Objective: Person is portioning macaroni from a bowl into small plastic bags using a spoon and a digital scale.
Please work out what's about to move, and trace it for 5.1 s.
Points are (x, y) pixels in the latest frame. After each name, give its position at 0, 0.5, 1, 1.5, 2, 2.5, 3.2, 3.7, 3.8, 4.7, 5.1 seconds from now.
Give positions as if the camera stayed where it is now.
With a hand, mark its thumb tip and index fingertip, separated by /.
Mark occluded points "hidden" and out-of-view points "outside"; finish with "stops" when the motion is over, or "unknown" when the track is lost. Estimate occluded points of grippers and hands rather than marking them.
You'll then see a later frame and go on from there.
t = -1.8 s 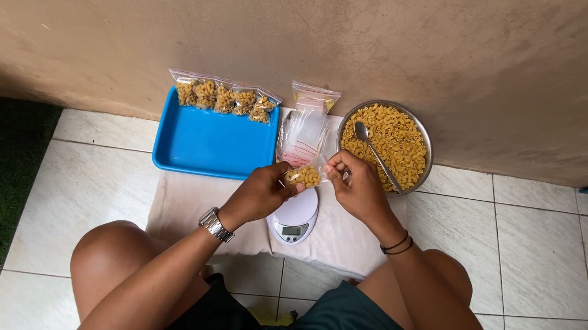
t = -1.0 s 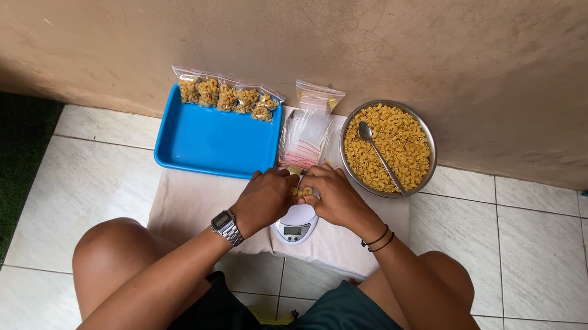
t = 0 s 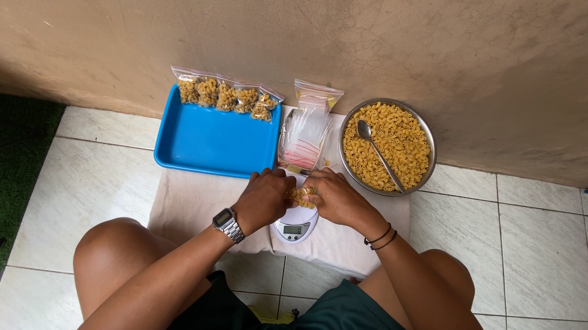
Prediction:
left hand: (286, 205)/(294, 188) (287, 200)/(287, 169) (287, 196)/(287, 173) (290, 198)/(299, 182) (292, 197)/(296, 180) (293, 199)/(293, 179) (294, 199)/(293, 188) (292, 205)/(296, 179) (288, 205)/(293, 180) (281, 200)/(279, 168) (284, 200)/(282, 168)
right hand: (307, 197)/(306, 196) (310, 188)/(300, 173) (316, 185)/(302, 173) (315, 188)/(304, 177) (314, 189)/(306, 179) (315, 189)/(307, 179) (313, 193)/(306, 179) (305, 199)/(305, 196) (304, 199)/(305, 193) (309, 190)/(305, 173) (312, 187)/(308, 173)

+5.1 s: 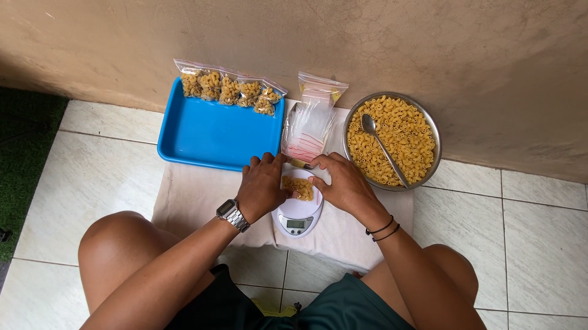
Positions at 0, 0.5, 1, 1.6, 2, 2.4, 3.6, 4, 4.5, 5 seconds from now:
small zip bag of macaroni: (299, 187) (299, 187) (299, 187) (299, 187) (303, 187) (313, 168) (313, 174) (309, 166) (310, 168) (312, 171)
left hand: (287, 195)/(285, 163) (292, 189)/(295, 168) (290, 189)/(295, 170) (298, 184)/(296, 174) (296, 183)/(297, 178) (302, 168)/(301, 164) (324, 192)/(318, 151) (314, 170)/(311, 156) (316, 173)/(313, 158) (318, 177)/(318, 162)
right hand: (315, 182)/(311, 168) (318, 182)/(314, 174) (323, 186)/(322, 180) (323, 185)/(323, 180) (324, 183)/(323, 180) (330, 172)/(324, 168) (325, 171)/(328, 171) (382, 157)/(384, 156) (390, 148)/(387, 150) (390, 150)/(384, 152)

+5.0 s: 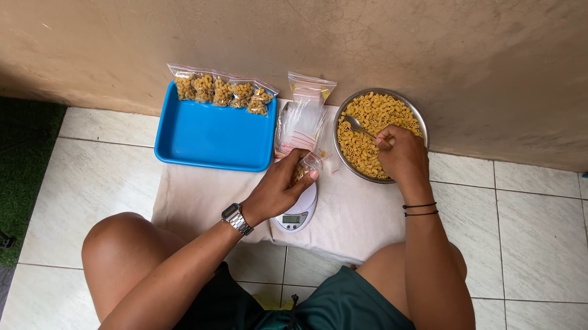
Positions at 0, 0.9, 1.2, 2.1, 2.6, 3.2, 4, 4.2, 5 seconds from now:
small zip bag of macaroni: (305, 167) (300, 162) (297, 160) (297, 165) (297, 166) (292, 162) (300, 173) stops
metal spoon: (375, 137) (351, 147) (370, 145) (361, 145) stops
left hand: (311, 172)/(311, 158) (308, 164)/(303, 155) (310, 161)/(300, 152) (292, 157)/(296, 162) (297, 156)/(300, 161) (293, 174)/(286, 166) (286, 189)/(292, 168) (289, 186)/(293, 161) (284, 187)/(291, 170)
right hand: (382, 145)/(377, 147) (361, 156)/(356, 152) (380, 162)/(374, 147) (300, 173)/(301, 170) (305, 161)/(302, 164) (301, 160)/(307, 153) (320, 152)/(323, 139) (299, 186)/(298, 173) (303, 184)/(302, 176)

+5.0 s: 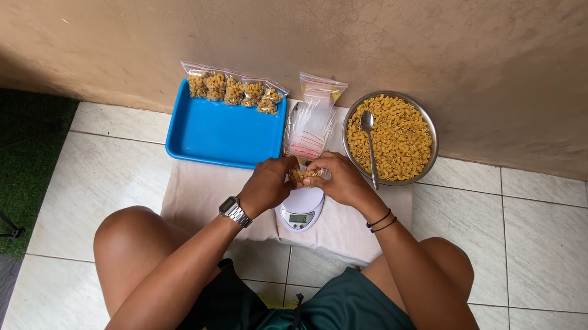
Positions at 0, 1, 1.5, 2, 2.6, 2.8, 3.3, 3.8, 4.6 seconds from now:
left hand: (291, 186)/(298, 170) (288, 186)/(287, 159) (289, 186)/(288, 170) (291, 182)/(296, 178) (298, 180)/(296, 171) (294, 179)/(299, 170) (302, 187)/(298, 172) (294, 186)/(293, 175) (294, 180)/(283, 157)

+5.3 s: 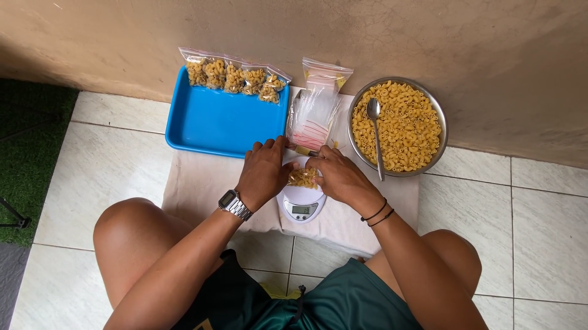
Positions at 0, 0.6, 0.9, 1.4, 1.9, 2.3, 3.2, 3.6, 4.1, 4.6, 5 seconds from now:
small zip bag of macaroni: (303, 177) (304, 177) (304, 177) (310, 176) (308, 151) (247, 90) (191, 61) (186, 72) stops
empty clear zip bag: hidden hidden hidden hidden hidden hidden hidden hidden hidden (327, 137) (341, 153)
left hand: (292, 166)/(286, 147) (292, 165)/(287, 148) (292, 168)/(289, 150) (299, 175)/(301, 166) (309, 168)/(297, 138) (266, 177)/(243, 168) (258, 173)/(236, 166) (257, 180)/(236, 171) (267, 188)/(249, 175) (314, 162)/(316, 117) (345, 169)/(340, 128)
right hand: (317, 180)/(309, 167) (320, 174)/(313, 161) (321, 174)/(314, 161) (324, 168)/(323, 165) (309, 157)/(307, 155) (251, 93)/(258, 99) (204, 83)/(200, 79) (279, 93)/(275, 91) (329, 118)/(324, 122) (337, 136)/(331, 132) (346, 150)/(343, 151)

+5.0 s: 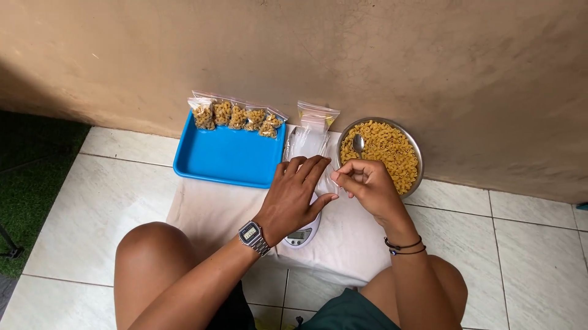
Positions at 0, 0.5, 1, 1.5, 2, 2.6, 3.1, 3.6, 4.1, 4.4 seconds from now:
metal spoon: (360, 154) (360, 154) (360, 154) (360, 154) (360, 154) (360, 154) (365, 171) (367, 173) (377, 167) (393, 156)
empty clear zip bag: (330, 182) (334, 184) (346, 188) (342, 184) (336, 178) (322, 177) (325, 177) (326, 182) (327, 188) (326, 189)
left hand: (333, 195)/(329, 161) (338, 194)/(332, 163) (346, 198)/(346, 166) (342, 197)/(339, 173) (334, 196)/(329, 174) (325, 193)/(325, 165) (332, 191)/(329, 166) (329, 193)/(328, 171) (334, 204)/(334, 183) (333, 202)/(332, 181)
right hand: (335, 179)/(332, 180) (340, 184)/(336, 176) (348, 187)/(344, 180) (344, 188)/(349, 179) (335, 188)/(339, 184) (360, 180)/(351, 178) (363, 185)/(364, 192) (373, 188)/(378, 191) (390, 177)/(392, 185) (417, 158)/(407, 161)

